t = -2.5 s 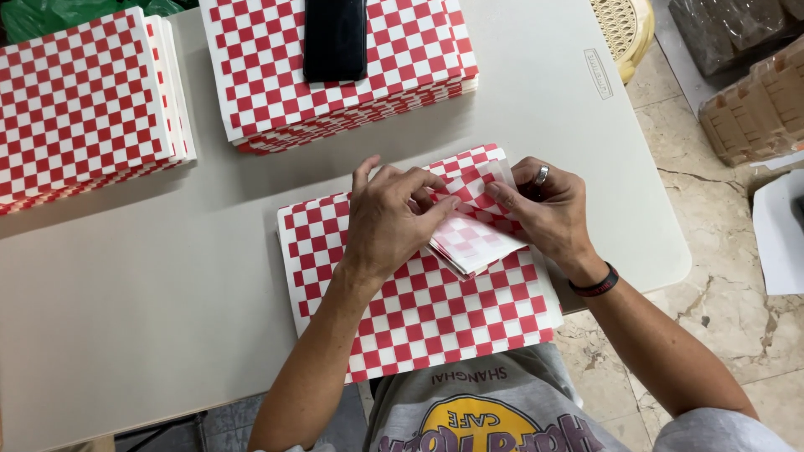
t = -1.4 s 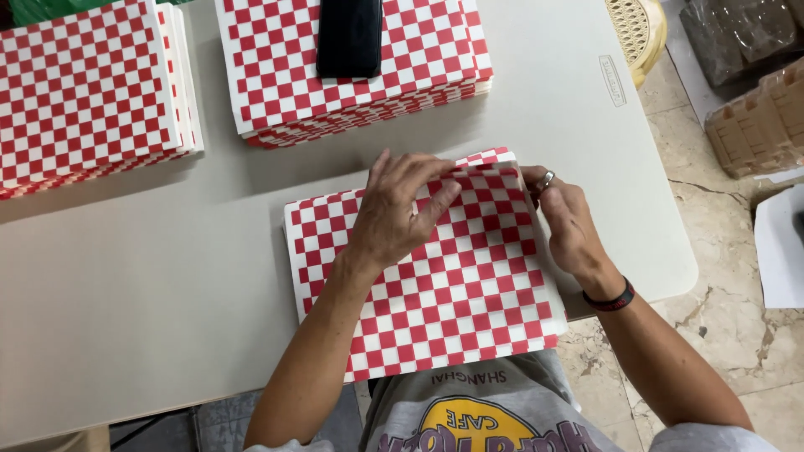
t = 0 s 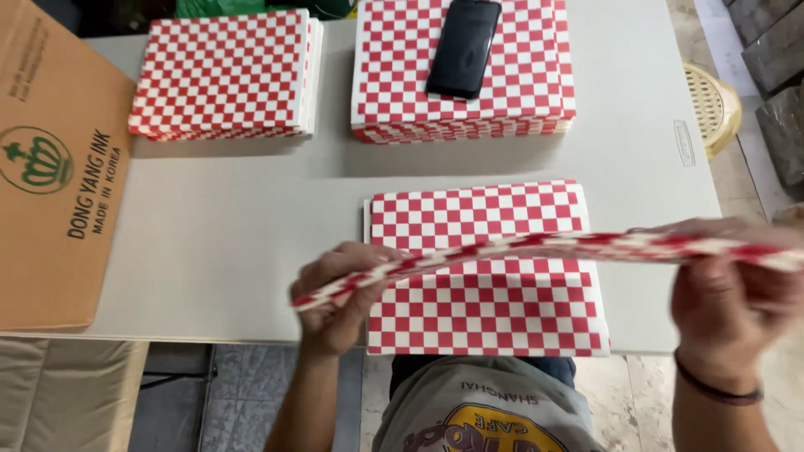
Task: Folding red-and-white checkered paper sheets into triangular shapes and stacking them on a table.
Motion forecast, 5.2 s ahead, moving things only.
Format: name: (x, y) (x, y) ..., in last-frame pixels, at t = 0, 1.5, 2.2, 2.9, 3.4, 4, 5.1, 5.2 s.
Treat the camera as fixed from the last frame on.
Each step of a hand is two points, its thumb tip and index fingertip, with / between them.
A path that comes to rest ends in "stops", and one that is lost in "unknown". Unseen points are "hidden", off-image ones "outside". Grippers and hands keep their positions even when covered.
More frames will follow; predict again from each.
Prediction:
bundle of checkered paper sheets: (534, 249) (478, 270) stops
left hand: (379, 279)/(382, 269) (374, 268)/(337, 213) (503, 188)/(530, 190) (530, 192)/(509, 207) (527, 174)/(512, 207) (536, 207)/(512, 206) (537, 207)/(529, 182) (541, 210)/(531, 189)
right hand: (712, 260)/(729, 240) (573, 278)/(565, 276) (596, 240)/(577, 247) (596, 237)/(568, 199) (617, 221)/(601, 177) (630, 233)/(605, 182) (632, 224)/(621, 174) (627, 222)/(613, 178)

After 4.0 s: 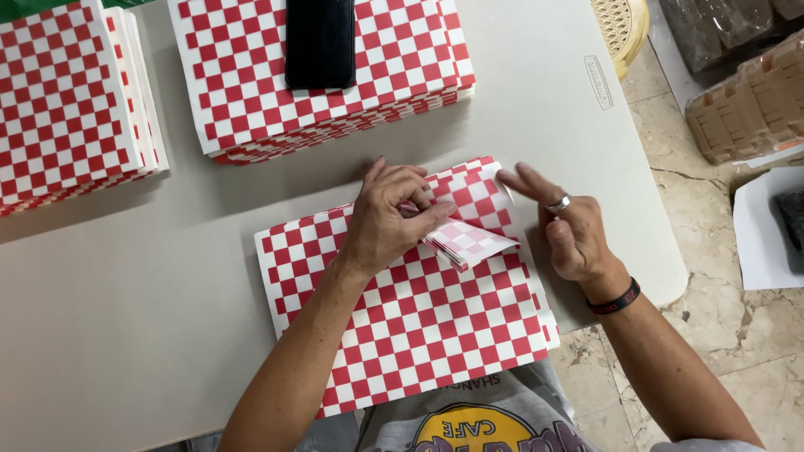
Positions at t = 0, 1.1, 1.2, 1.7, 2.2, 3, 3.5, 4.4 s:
left hand: (454, 211)/(427, 215) (455, 210)/(440, 182) (460, 214)/(444, 190) (448, 214)/(445, 208) (447, 214)/(424, 225) stops
right hand: (558, 227)/(522, 166) (559, 216)/(538, 155) (553, 212)/(530, 159) (553, 211)/(528, 160) (529, 219)/(503, 170) (526, 232)/(492, 176) (521, 217)/(498, 165) (519, 225)/(492, 171)

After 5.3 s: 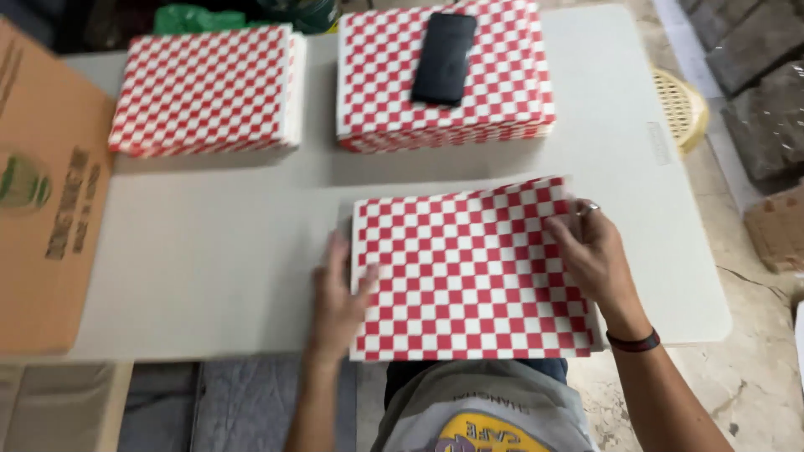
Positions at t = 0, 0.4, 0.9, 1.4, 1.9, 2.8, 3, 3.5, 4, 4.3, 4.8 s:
black smartphone: (443, 59) (443, 59) (443, 59) (443, 59) (443, 59) (458, 47) (458, 50) (191, 200) (203, 224) (202, 233) (202, 233)
bundle of checkered paper sheets: (467, 274) (477, 284) (502, 253) (498, 221) (509, 196) (512, 252) (513, 250) (513, 246) (496, 253) (500, 251) (479, 206)
left hand: (382, 272)/(353, 243) (368, 261)/(307, 210) (370, 260)/(367, 238) (383, 264)/(379, 236) (382, 230)/(375, 198) (480, 62)/(442, 10) (477, 58)/(447, 14) (225, 202)/(171, 182) (235, 229)/(169, 208) (349, 232)/(309, 193) (370, 234)/(377, 213)
right hand: (551, 222)/(561, 232) (581, 234)/(574, 229) (648, 233)/(647, 222) (610, 229)/(627, 269) (625, 210)/(613, 192) (584, 240)/(574, 253) (582, 240)/(574, 255) (589, 243)/(573, 245) (582, 239)/(573, 244) (588, 241)/(586, 247) (627, 225)/(613, 192)

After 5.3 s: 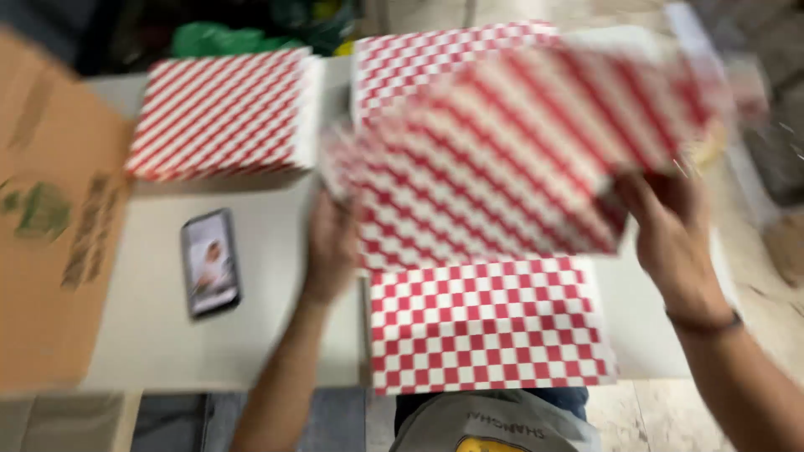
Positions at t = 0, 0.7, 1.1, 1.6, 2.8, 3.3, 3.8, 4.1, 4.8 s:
black smartphone: (210, 262) (210, 262) (210, 262) (210, 262) (215, 249) (247, 198) (399, 58) (388, 64) (393, 90)
bundle of checkered paper sheets: (515, 163) (470, 62) (468, 78) (463, 79) (451, 91) stops
left hand: (359, 195)/(356, 167) (373, 69)/(368, 63) (378, 94)/(368, 96) (455, 162)/(446, 110) (239, 254)/(162, 242) (278, 211)/(222, 188) (425, 72)/(371, 24) (413, 76)/(364, 29) (406, 211)/(397, 182)
right hand: (616, 173)/(635, 207) (541, 48)/(544, 48) (538, 69)/(546, 69) (478, 29)/(492, 15) (600, 148)/(608, 162) outside/(717, 430) (636, 392)/(616, 388) (586, 175)/(597, 194) outside/(573, 445)

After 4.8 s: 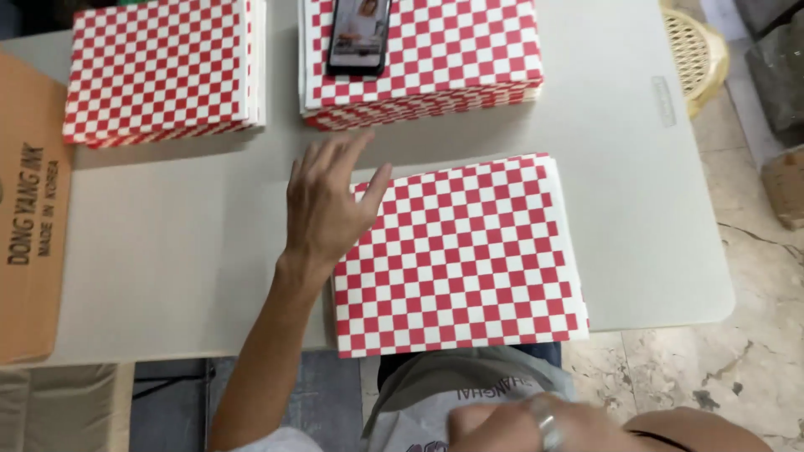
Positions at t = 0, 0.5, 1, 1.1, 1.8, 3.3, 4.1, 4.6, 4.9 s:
left hand: (386, 169)/(373, 135) (348, 190)/(332, 162) (373, 251)/(339, 214) (377, 251)/(346, 216) (476, 191)/(468, 161) (502, 174)/(496, 155) (497, 156)/(484, 198) (487, 155)/(486, 163) (484, 154)/(478, 203)
right hand: outside (518, 298)/(522, 273) (553, 241)/(565, 227) (552, 243)/(562, 232) (451, 361)/(461, 366) (558, 180)/(548, 143) (558, 185)/(540, 147) (583, 180)/(558, 142) (571, 180)/(548, 146)

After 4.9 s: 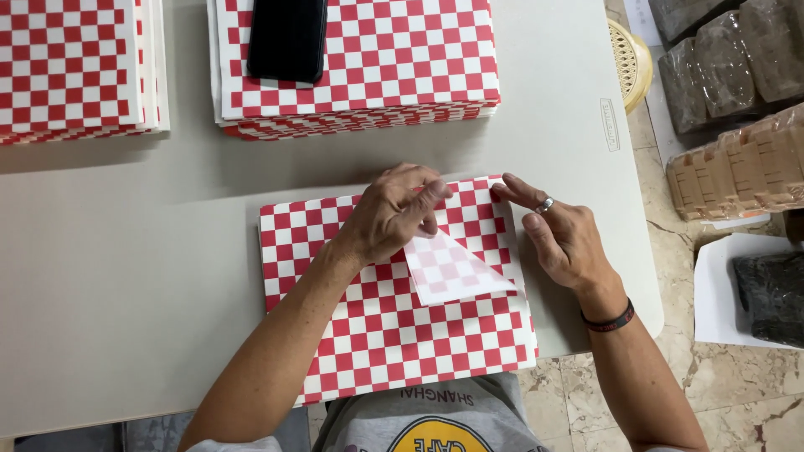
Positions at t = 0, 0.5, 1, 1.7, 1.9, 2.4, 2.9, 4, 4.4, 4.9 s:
left hand: (443, 187)/(434, 235) (451, 197)/(438, 215) (449, 215)/(448, 211) (437, 216)/(449, 211) (440, 213)/(436, 224) (453, 213)/(435, 218) (452, 204)/(434, 224) (454, 206)/(434, 213) (454, 203)/(432, 223) (452, 206)/(442, 194)
right hand: (530, 215)/(507, 175) (537, 218)/(515, 171) (533, 207)/(525, 165) (536, 207)/(525, 171) (532, 208)/(519, 173) (523, 227)/(495, 190) (526, 217)/(504, 179) (541, 221)/(515, 176) (527, 217)/(502, 179) (554, 217)/(529, 171)

